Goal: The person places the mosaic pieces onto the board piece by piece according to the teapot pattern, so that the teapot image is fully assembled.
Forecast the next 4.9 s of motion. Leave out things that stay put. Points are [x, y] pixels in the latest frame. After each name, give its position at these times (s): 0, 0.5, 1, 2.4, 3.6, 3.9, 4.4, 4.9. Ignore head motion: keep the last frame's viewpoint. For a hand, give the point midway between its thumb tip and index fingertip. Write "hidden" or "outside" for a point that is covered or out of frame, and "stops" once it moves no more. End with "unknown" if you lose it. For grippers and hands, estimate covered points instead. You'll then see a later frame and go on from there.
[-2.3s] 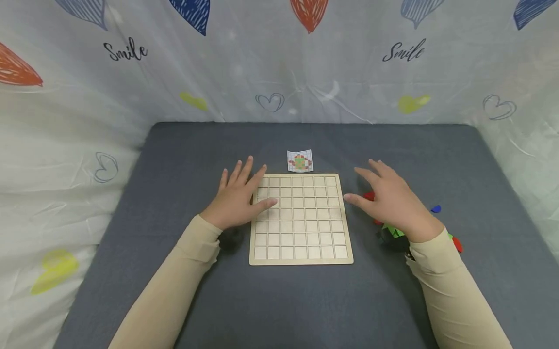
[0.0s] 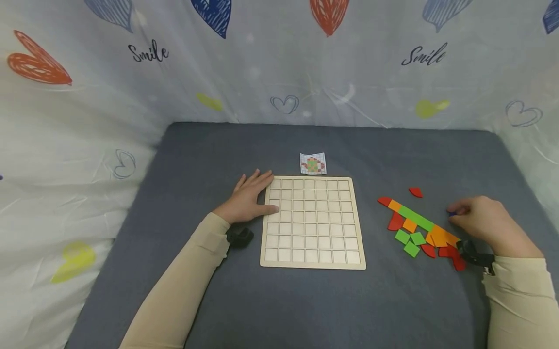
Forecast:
blue semicircle tile: [452, 212] [455, 214] [453, 213] [357, 174] [310, 187] stops
right hand: [451, 214] [460, 217] [458, 214] [354, 175] [308, 187] [307, 188] [308, 188] [317, 187]

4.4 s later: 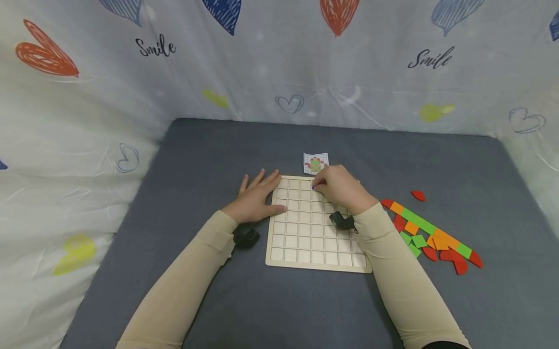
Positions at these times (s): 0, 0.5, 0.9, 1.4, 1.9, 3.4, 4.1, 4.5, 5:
orange square tile: [397, 207] [397, 207] [396, 207] [396, 207] [395, 206] [365, 194] [324, 193] [320, 194] [316, 196]
right hand: [311, 188] [321, 187] [335, 194] [368, 198] [390, 203] [362, 196] [324, 194] unknown

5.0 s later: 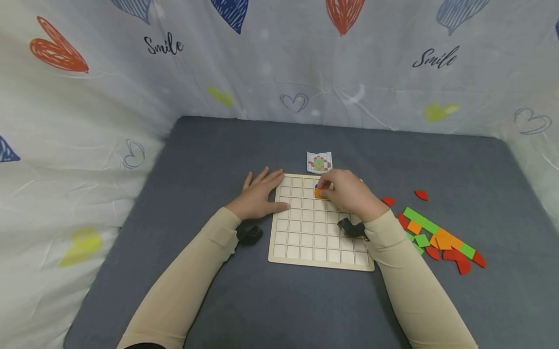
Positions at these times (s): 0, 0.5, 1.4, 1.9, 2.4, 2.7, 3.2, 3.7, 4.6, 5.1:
red quarter-circle tile: [389, 201] [389, 201] [389, 201] [389, 201] [389, 200] [388, 200] [388, 200] [386, 200] [357, 191] [338, 192]
right hand: [317, 193] [316, 192] [317, 192] [325, 192] [351, 193] [366, 196] [380, 199] [380, 203] [353, 190] [335, 190]

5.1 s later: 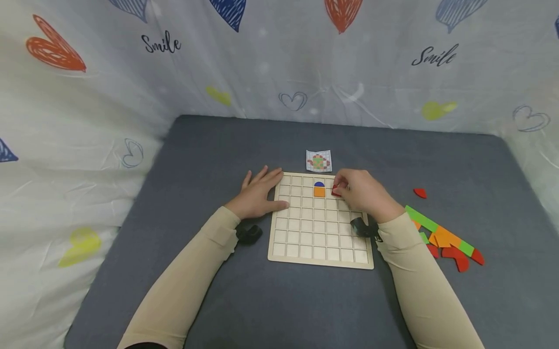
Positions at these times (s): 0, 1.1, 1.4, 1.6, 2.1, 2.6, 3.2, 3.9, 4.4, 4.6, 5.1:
red quarter-circle tile: [420, 193] [420, 193] [420, 193] [420, 193] [420, 193] [420, 192] [419, 190] [417, 192] [411, 193] [404, 190] [363, 194]
right hand: [334, 189] [326, 192] [327, 193] [330, 194] [344, 194] [374, 193] [411, 190] [412, 194] [406, 197] [399, 196] [359, 193]

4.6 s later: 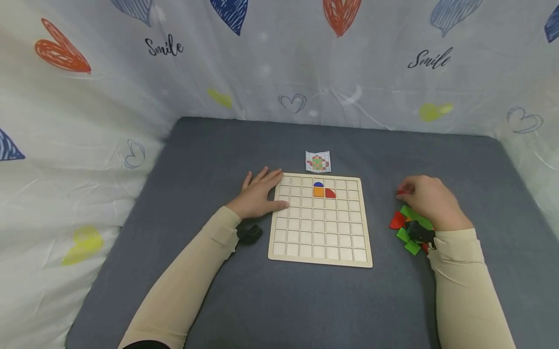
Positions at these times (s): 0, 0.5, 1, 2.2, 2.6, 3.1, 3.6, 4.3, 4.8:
red quarter-circle tile: [402, 190] [361, 194] [332, 188] [307, 193] stops
right hand: [397, 196] [358, 193] [331, 185] [305, 190] [304, 190] [312, 187] [340, 193] [381, 202] [399, 211]

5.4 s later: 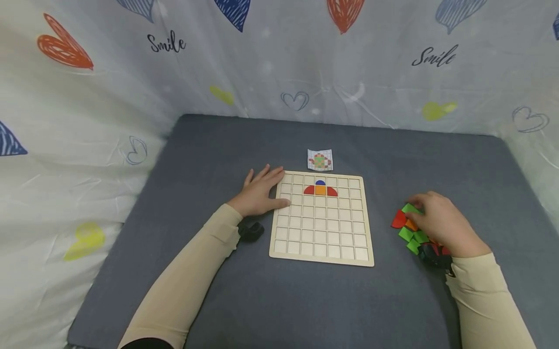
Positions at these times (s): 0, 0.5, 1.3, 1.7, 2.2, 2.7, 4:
green square tile: [409, 208] [401, 203] [351, 193] [335, 197] [332, 200] stops
right hand: [404, 210] [398, 203] [350, 191] [333, 196] [329, 198] [329, 199] [344, 206]

